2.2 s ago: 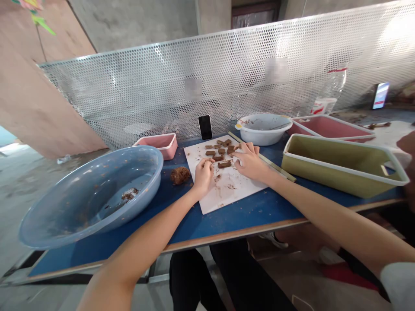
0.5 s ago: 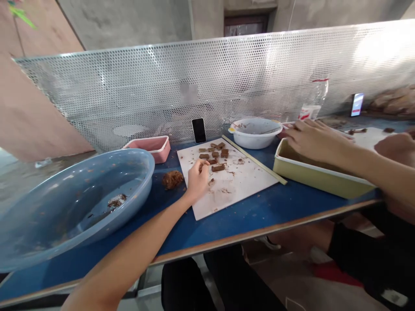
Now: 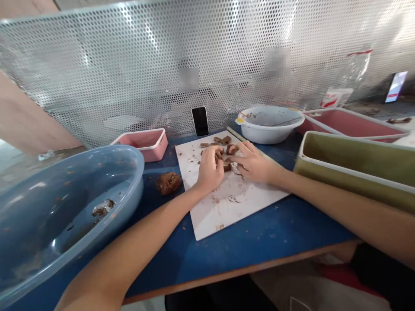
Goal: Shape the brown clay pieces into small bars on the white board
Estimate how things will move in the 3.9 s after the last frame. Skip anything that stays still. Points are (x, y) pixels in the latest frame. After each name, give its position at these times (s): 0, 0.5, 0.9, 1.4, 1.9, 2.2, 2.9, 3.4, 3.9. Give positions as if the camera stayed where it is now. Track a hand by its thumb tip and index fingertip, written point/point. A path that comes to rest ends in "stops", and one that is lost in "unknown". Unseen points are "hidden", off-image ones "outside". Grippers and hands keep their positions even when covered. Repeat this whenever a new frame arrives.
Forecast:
left hand: (218, 160)/(223, 153) (214, 158)/(217, 154) (213, 158)/(217, 154) (213, 157)/(217, 153) (216, 162)/(224, 160) (225, 179)/(228, 173) (228, 180)/(230, 175) stops
right hand: (238, 163)/(226, 163) (240, 166)/(225, 164) (240, 167)/(225, 163) (243, 168)/(225, 166) (245, 163)/(228, 153) (238, 172)/(229, 162) (238, 175)/(230, 175) (236, 175)/(231, 177) (239, 167)/(233, 166)

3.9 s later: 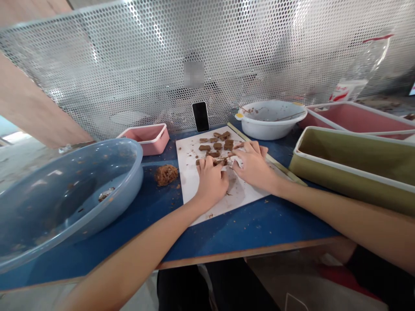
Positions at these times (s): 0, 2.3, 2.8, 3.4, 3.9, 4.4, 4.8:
left hand: (221, 172)/(225, 171) (196, 164)/(208, 164) (200, 163)/(206, 153) (199, 166)/(208, 159) (199, 167)/(206, 153) stops
right hand: (233, 161)/(228, 160) (306, 125)/(313, 139) (312, 149)/(312, 157) (243, 164)/(219, 166) (228, 167)/(211, 172) (233, 165)/(212, 172) (235, 165)/(214, 172)

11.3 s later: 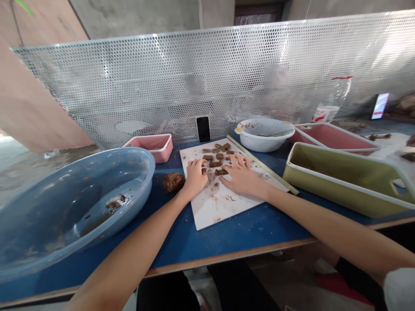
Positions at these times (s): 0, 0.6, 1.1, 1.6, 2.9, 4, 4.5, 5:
right hand: (219, 178)/(223, 171) (221, 181)/(223, 174) (222, 179)/(223, 179) (230, 174)/(228, 168) unknown

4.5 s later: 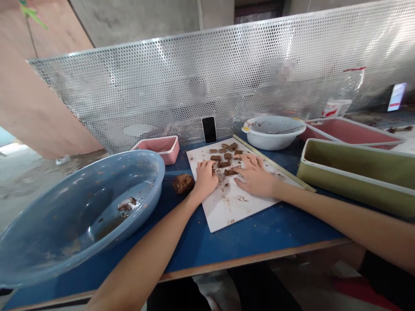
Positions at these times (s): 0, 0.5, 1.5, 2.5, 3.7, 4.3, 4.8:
right hand: (234, 177)/(232, 172) (234, 177)/(231, 174) (231, 178)/(230, 170) (231, 177)/(232, 170) (240, 182)/(229, 177) (233, 177)/(228, 179) (234, 175)/(230, 177)

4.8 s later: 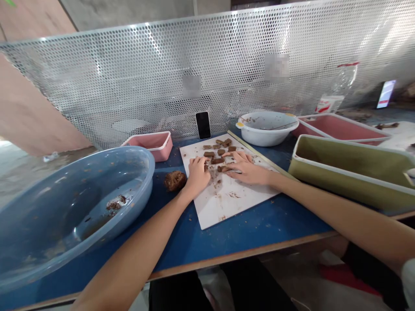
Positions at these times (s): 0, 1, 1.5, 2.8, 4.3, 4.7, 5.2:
right hand: (226, 173)/(223, 174) (228, 171)/(228, 173) (229, 174)/(228, 174) (240, 165)/(233, 167) (231, 171)/(228, 172) (230, 171)/(227, 173) (232, 167)/(229, 168)

